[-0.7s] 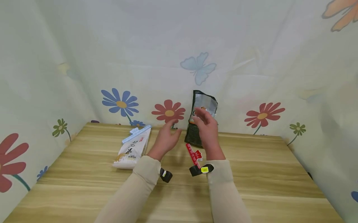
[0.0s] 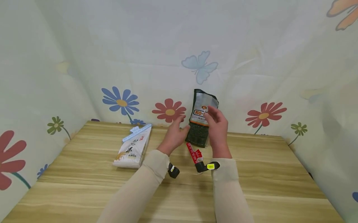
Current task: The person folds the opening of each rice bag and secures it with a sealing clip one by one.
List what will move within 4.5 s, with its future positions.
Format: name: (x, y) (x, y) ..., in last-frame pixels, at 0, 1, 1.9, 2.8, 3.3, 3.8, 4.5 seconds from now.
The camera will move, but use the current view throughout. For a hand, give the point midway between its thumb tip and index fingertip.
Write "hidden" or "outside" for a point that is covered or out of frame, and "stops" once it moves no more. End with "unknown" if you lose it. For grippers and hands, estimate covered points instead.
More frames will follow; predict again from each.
green and silver KO-KO rice bag: (200, 119) (201, 120) (199, 125) (199, 128) (200, 129) (197, 128) (189, 134)
left hand: (184, 120) (189, 114) (188, 110) (189, 117) (191, 119) (185, 118) (172, 119)
right hand: (203, 110) (210, 110) (209, 112) (207, 116) (207, 114) (202, 112) (191, 115)

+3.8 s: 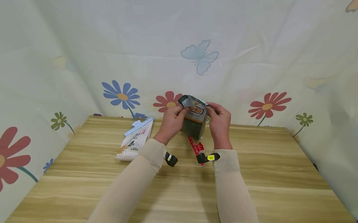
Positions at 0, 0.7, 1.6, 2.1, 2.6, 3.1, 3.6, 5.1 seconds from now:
green and silver KO-KO rice bag: (194, 119) (183, 123) (165, 135) (162, 136) (162, 135) (161, 136) stops
left hand: (186, 111) (172, 113) (149, 118) (147, 121) (154, 109) (152, 109) (151, 108) (155, 110)
right hand: (203, 105) (192, 108) (174, 117) (172, 120) (169, 115) (170, 115) (167, 118) (164, 121)

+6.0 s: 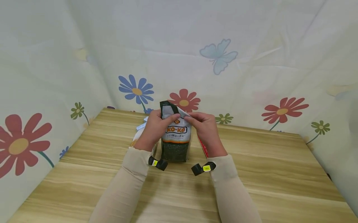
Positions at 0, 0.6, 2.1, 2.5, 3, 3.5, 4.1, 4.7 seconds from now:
right hand: (181, 116) (182, 116) (203, 120) (204, 125) (206, 129) (205, 133) (205, 137) (206, 146)

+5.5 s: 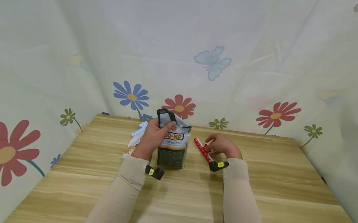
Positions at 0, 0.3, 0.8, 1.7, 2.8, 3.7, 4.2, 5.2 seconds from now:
red sealing clip: (204, 151) (203, 148) (207, 141) (207, 130) (204, 131) (201, 134) (199, 134) (197, 133)
right hand: (201, 145) (201, 144) (203, 136) (206, 127) (205, 125) (201, 128) (199, 128) (197, 127)

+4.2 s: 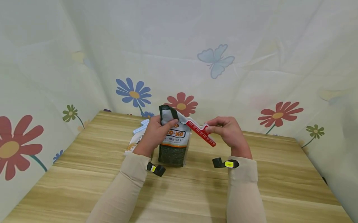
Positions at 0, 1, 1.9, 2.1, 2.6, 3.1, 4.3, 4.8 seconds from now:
red sealing clip: (201, 132) (199, 131) (196, 129) (196, 129) (195, 128) (193, 127) (190, 125) (189, 124)
right hand: (201, 126) (199, 125) (197, 123) (196, 123) (195, 122) (194, 122) (192, 119) (191, 118)

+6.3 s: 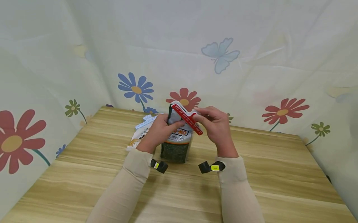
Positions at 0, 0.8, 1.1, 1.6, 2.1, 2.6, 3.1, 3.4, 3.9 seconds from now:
red sealing clip: (187, 118) (185, 117) (185, 117) (184, 117) (182, 112) (181, 109) (182, 109) (183, 109) (186, 110)
left hand: (182, 120) (181, 122) (181, 122) (181, 122) (179, 117) (176, 118) (172, 133) (172, 134) (177, 134)
right hand: (191, 113) (189, 112) (189, 113) (189, 112) (189, 108) (190, 111) (181, 132) (181, 133) (184, 135)

